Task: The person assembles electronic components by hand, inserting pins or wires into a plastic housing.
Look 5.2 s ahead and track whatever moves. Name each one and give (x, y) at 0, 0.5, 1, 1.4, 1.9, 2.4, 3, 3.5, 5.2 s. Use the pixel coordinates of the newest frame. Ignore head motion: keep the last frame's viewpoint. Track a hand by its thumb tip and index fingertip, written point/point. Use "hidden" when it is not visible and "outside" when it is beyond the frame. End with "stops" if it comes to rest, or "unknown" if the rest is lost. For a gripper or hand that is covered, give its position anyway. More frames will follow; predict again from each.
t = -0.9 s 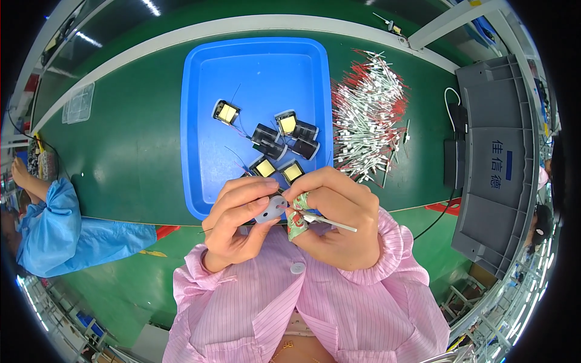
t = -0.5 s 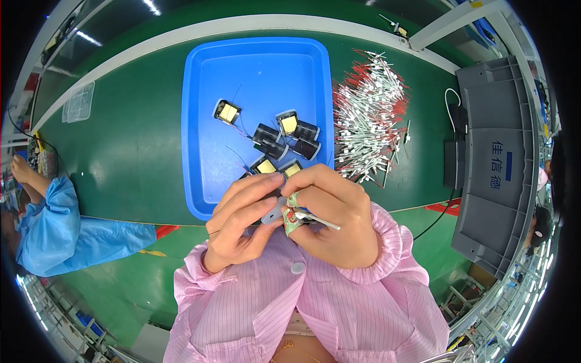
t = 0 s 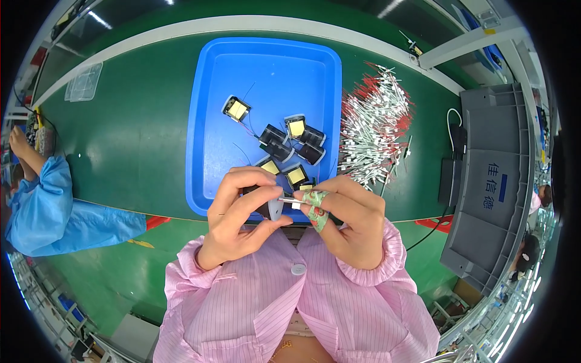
black housing with gray end cap: (266, 203) (270, 202) (275, 209) (283, 207) (220, 56) outside stops
white cable with red leads: (297, 201) (297, 204) (297, 211) (299, 209) (254, 45) outside stops
black housing with gray end cap: (237, 109) (237, 109) (237, 109) (237, 109) (237, 109) (237, 109) (237, 109) (237, 109) (272, 160)
white cable with red leads: hidden hidden hidden hidden hidden hidden (319, 204) (329, 208) (342, 208)
left hand: (290, 219)/(278, 188) (282, 214)/(278, 183) (282, 219)/(283, 192) (281, 214)/(285, 189) (216, 66)/(216, 50) (194, 11)/(179, 0) (292, 207)/(293, 195) (294, 217)/(294, 215) (269, 162)/(262, 147)
right hand: (304, 208)/(305, 199) (322, 212)/(323, 205) (319, 218)/(311, 208) (308, 214)/(312, 213) (371, 156)/(377, 144) (380, 147)/(379, 141) (347, 202)/(351, 208) (315, 221)/(321, 206) (314, 216)/(319, 209)

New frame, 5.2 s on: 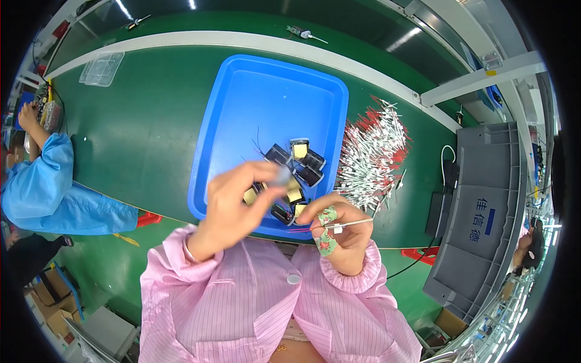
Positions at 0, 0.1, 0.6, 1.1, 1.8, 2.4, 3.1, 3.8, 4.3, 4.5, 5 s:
black housing with gray end cap: (276, 176) (280, 201) (285, 219) (284, 224) (282, 227) (274, 237) (277, 223) (279, 221) (280, 226) (284, 219) (283, 212)
white cable with red leads: (335, 226) (332, 225) (344, 229) (338, 241) (320, 252) (302, 236) (300, 230) (303, 229) (301, 232) (301, 223) (298, 224)
left hand: (273, 177)/(269, 163) (284, 218)/(278, 192) (292, 227)/(287, 213) (291, 233)/(287, 217) (288, 238)/(285, 221) (289, 245)/(289, 211) (283, 239)/(286, 208) (288, 239)/(287, 208) (286, 245)/(290, 216) (289, 232)/(290, 207) (297, 238)/(296, 204)
right hand: (309, 231)/(314, 225) (304, 232)/(307, 227) (307, 232)/(321, 223) (303, 235)/(317, 227) (299, 241)/(314, 237) (308, 240)/(318, 230) (322, 248)/(318, 233) (322, 246)/(323, 232) (311, 241)/(312, 234) (310, 234)/(312, 230) (302, 228)/(310, 228)

